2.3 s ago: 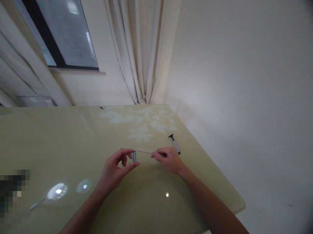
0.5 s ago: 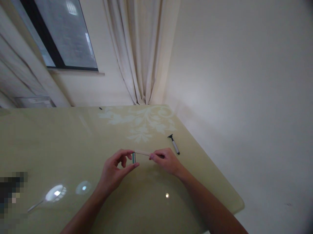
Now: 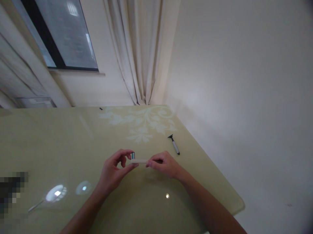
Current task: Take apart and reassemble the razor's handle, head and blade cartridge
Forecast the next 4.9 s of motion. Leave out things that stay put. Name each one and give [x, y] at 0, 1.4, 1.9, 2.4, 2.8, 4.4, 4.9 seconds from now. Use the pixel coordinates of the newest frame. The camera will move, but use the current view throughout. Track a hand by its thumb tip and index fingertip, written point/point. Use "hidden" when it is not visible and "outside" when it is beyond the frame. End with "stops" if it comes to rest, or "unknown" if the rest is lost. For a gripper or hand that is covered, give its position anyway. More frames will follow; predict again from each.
white toothbrush: [145, 161] hidden [146, 161] [149, 155] [148, 157] [147, 160] [149, 157]

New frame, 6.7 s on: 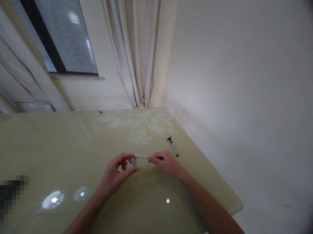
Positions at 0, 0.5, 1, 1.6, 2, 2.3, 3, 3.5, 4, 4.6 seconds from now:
white toothbrush: [148, 157] [147, 160] [147, 158] [146, 163] [146, 161] [147, 158] [158, 144] [179, 136] [180, 142] [180, 142]
razor blade cartridge: [134, 162] [134, 162] [134, 162] [134, 160] [134, 161] [136, 161] [132, 158] [163, 147] [164, 148] [160, 147]
left hand: [137, 166]/[134, 157] [137, 165]/[134, 157] [137, 165]/[134, 156] [136, 164]/[133, 155] [137, 164]/[134, 155] [137, 163]/[134, 154] [134, 161]/[131, 152] [165, 151]/[161, 145] [163, 149]/[161, 145] [160, 149]/[159, 143]
right hand: [148, 160]/[150, 167] [147, 162]/[152, 169] [148, 159]/[153, 167] [147, 162]/[151, 169] [147, 161]/[149, 166] [147, 159]/[147, 164] [157, 143]/[158, 151] [179, 137]/[178, 140] [181, 142]/[179, 144] [181, 142]/[180, 143]

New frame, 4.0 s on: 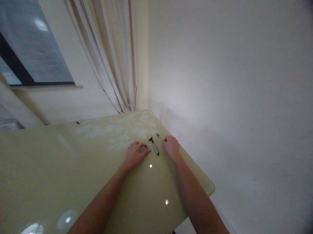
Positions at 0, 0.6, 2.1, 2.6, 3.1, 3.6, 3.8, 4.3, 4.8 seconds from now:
razor blade cartridge: [148, 149] [144, 148] [146, 148] [146, 148] [146, 148] [113, 161] [100, 163] stops
black and silver razor handle: [155, 146] [155, 146] [155, 146] [155, 146] [155, 146] [152, 143] [148, 144] [120, 152] [113, 155]
left hand: [148, 150]/[146, 147] [145, 151]/[145, 145] [140, 173]/[144, 175] [135, 175]/[139, 177] [147, 152]/[144, 143] [114, 163]/[114, 159] [102, 164]/[102, 160] [107, 161]/[107, 157] [105, 161]/[105, 158]
right hand: [165, 140]/[164, 142] [165, 140]/[164, 141] [125, 171]/[124, 165] [120, 182]/[119, 170] [150, 142]/[150, 140] [154, 144]/[152, 142] [153, 143]/[149, 142] [125, 151]/[122, 149] [115, 156]/[114, 154]

